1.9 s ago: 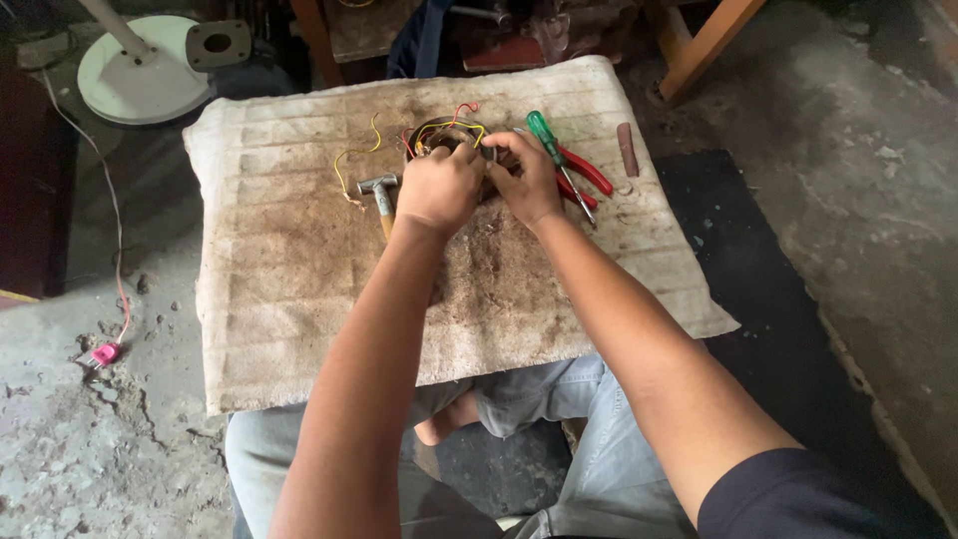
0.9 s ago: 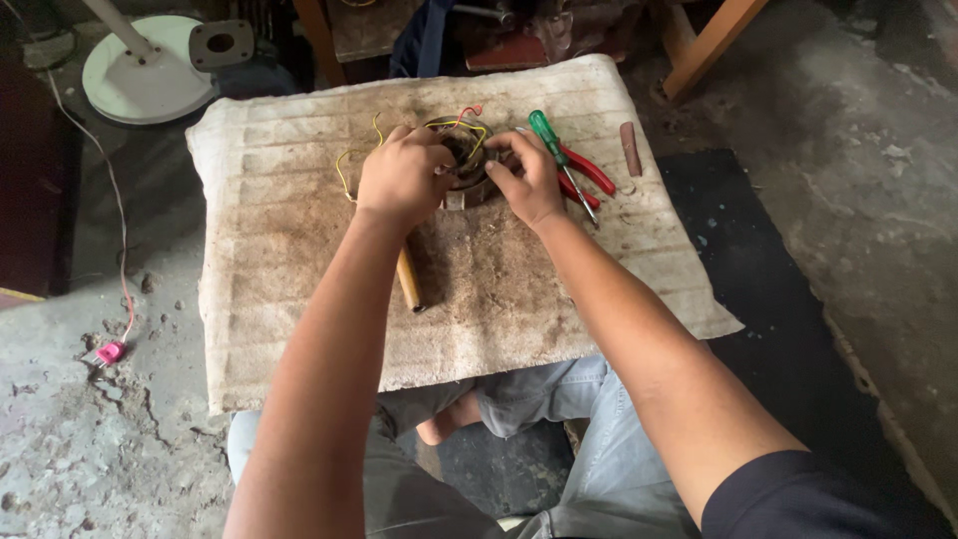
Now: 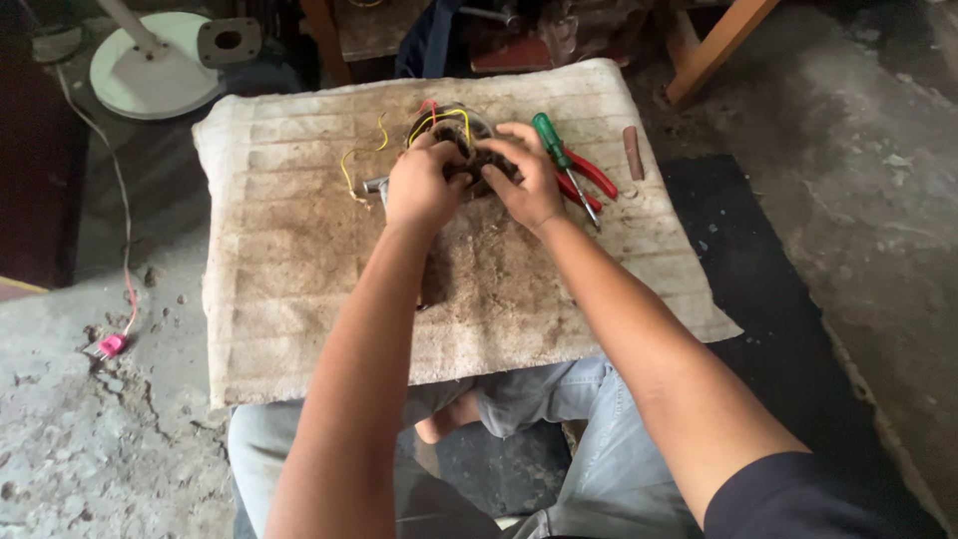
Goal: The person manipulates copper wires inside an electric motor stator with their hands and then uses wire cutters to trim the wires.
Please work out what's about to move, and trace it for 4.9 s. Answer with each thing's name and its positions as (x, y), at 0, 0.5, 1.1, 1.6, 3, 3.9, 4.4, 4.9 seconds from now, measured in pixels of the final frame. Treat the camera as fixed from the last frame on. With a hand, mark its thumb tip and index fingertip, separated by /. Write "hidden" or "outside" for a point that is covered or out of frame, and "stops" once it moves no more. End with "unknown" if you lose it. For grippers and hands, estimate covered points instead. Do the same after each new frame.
left hand: (467, 181)/(459, 164) (470, 180)/(461, 168) (477, 181)/(461, 170) (469, 175)/(459, 171) (479, 170)/(467, 172) (481, 164)/(462, 171) (482, 167)/(462, 172) (469, 164)/(463, 166)
right hand: (486, 172)/(483, 145) (487, 174)/(487, 164) (492, 173)/(491, 165) (492, 182)/(491, 173) (499, 163)/(497, 159) (499, 164)/(496, 157) (506, 157)/(505, 154) (489, 178)/(491, 163)

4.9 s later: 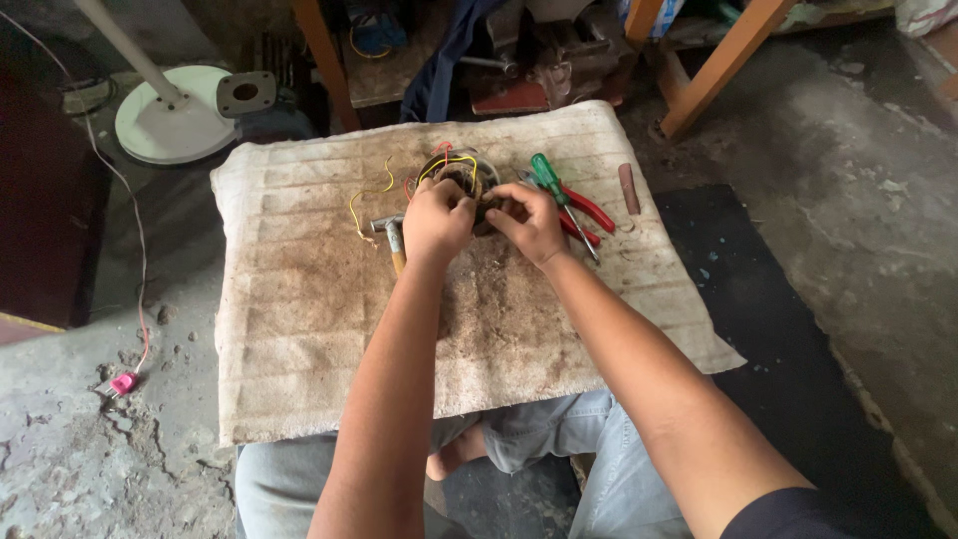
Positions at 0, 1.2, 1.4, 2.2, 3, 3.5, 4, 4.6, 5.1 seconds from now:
right hand: (487, 213)/(488, 199) (489, 202)/(490, 199) (490, 201)/(493, 199) (495, 199)/(496, 199) (487, 192)/(486, 197) (482, 188)/(485, 193) (484, 190)/(483, 195) (478, 193)/(474, 196) (479, 191)/(470, 190)

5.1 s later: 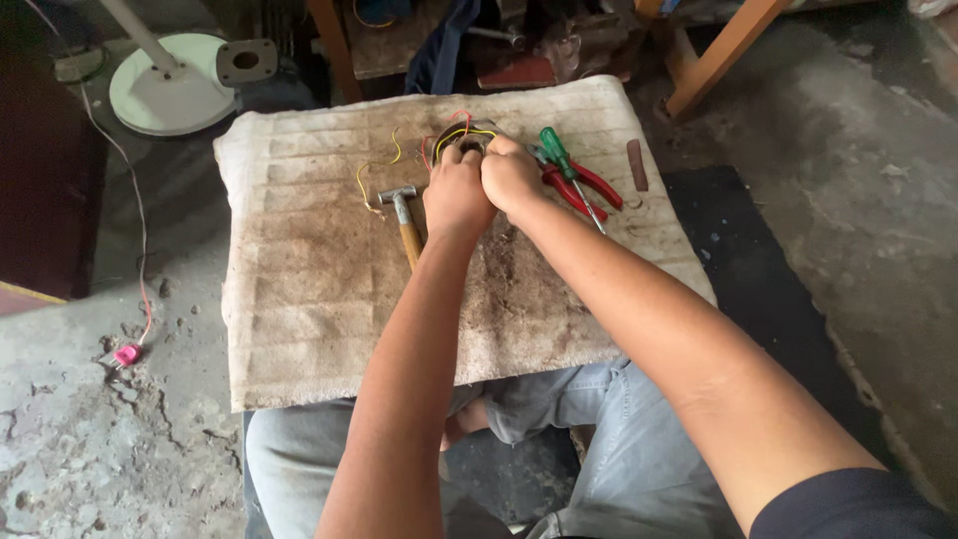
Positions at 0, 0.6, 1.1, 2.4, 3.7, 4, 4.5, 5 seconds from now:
red-handled wire cutters: (575, 181) (575, 181) (575, 181) (560, 167) (558, 152) (534, 156) (531, 146) (522, 141)
green-handled screwdriver: (570, 174) (570, 174) (570, 174) (591, 147) hidden hidden (606, 183) (606, 183)
right hand: (493, 163)/(484, 162) (493, 145)/(494, 152) (516, 189)/(525, 161) (564, 204)/(586, 172) (599, 186)/(571, 161) (589, 173)/(550, 152) (564, 139)/(562, 138) (558, 128)/(556, 118)

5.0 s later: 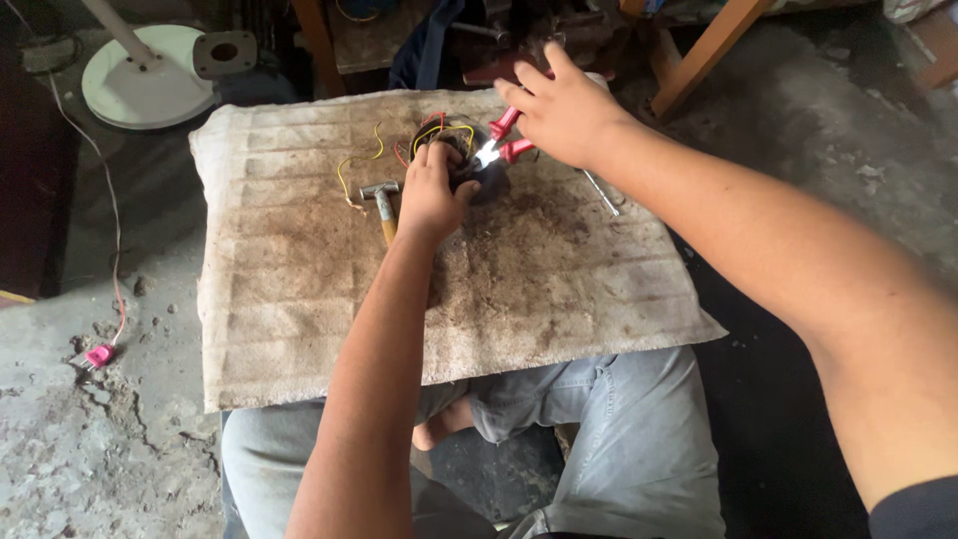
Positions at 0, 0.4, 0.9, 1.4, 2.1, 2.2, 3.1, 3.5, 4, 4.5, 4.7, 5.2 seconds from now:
red-handled wire cutters: (507, 138) (498, 133) (503, 141) (510, 152) (523, 166) (522, 171) (523, 159) (523, 159) (517, 159) (527, 158) stops
left hand: (475, 188)/(455, 160) (475, 187)/(455, 160) (474, 187)/(454, 159) (475, 187)/(456, 160) (477, 187)/(457, 160) (477, 186)/(456, 160) (477, 176)/(461, 152) (481, 157)/(486, 159) (456, 140)/(450, 138) (455, 147)/(450, 145) (450, 151)/(450, 159) (457, 153)/(463, 137)
right hand: (543, 126)/(542, 116) (529, 122)/(529, 106) (540, 137)/(550, 127) (540, 144)/(517, 125) (552, 185)/(551, 155) (551, 189)/(549, 164) (521, 188)/(541, 147) (521, 189)/(543, 148) (539, 193)/(533, 174) (543, 192)/(540, 169) stops

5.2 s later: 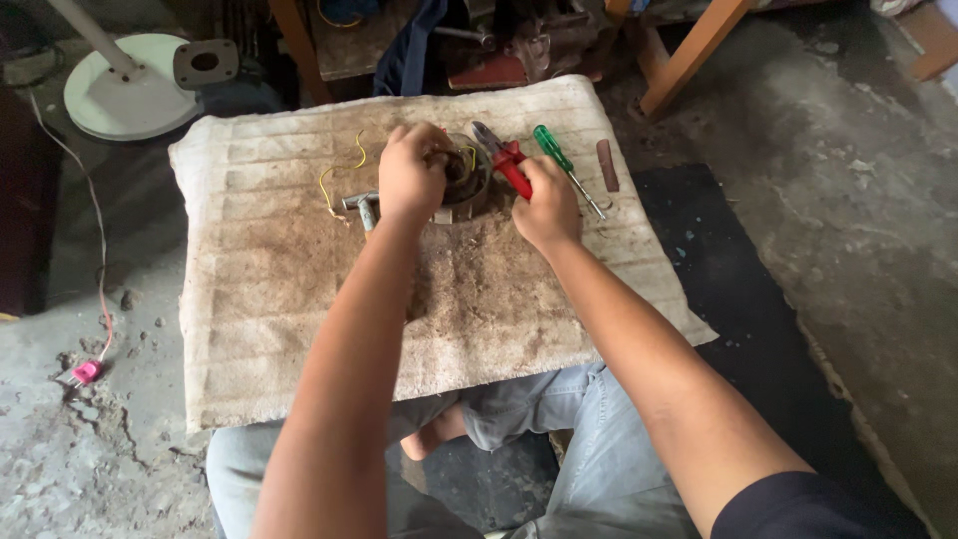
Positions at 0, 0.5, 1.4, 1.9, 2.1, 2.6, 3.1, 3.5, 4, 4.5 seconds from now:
red-handled wire cutters: (507, 160) (507, 165) (513, 170) (515, 168) (512, 166) (504, 153) (502, 150) (505, 154) (498, 155) (508, 192)
left hand: (438, 162)/(443, 145) (454, 191)/(463, 172) (459, 191)/(425, 159) (449, 193)/(416, 151) (449, 193)/(416, 149) (449, 192)/(414, 148) (449, 192)/(416, 150) stops
right hand: (527, 198)/(522, 174) (526, 199)/(521, 174) (558, 198)/(521, 184) (574, 188)/(520, 169) (574, 185)/(518, 164) (538, 154)/(527, 153) (535, 144)/(530, 133) (538, 153)/(545, 152) (538, 147)/(544, 143) (535, 209)/(538, 217)

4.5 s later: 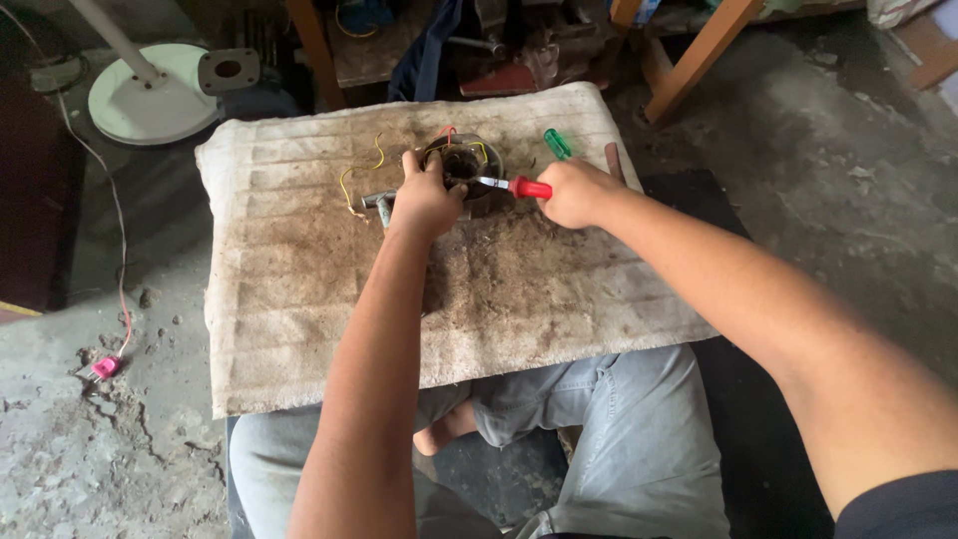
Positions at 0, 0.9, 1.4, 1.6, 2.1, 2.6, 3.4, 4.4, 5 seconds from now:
red-handled wire cutters: (524, 187) (525, 188) (526, 192) (528, 190) (539, 176) (534, 176) (535, 172) stops
left hand: (463, 188)/(431, 154) (464, 190)/(430, 153) (465, 192)/(432, 157) (464, 193)/(433, 153) (465, 192)/(431, 152) (467, 193)/(435, 153) (462, 171)/(468, 165) (492, 177)/(488, 173) (456, 150)/(459, 152)
right hand: (550, 203)/(552, 212) (528, 227)/(541, 210) (525, 230)/(547, 200) (535, 216)/(546, 191) (525, 194)/(548, 166) (532, 192)/(545, 158) (533, 189)/(550, 156) (533, 189)/(551, 156) (538, 183)/(553, 157)

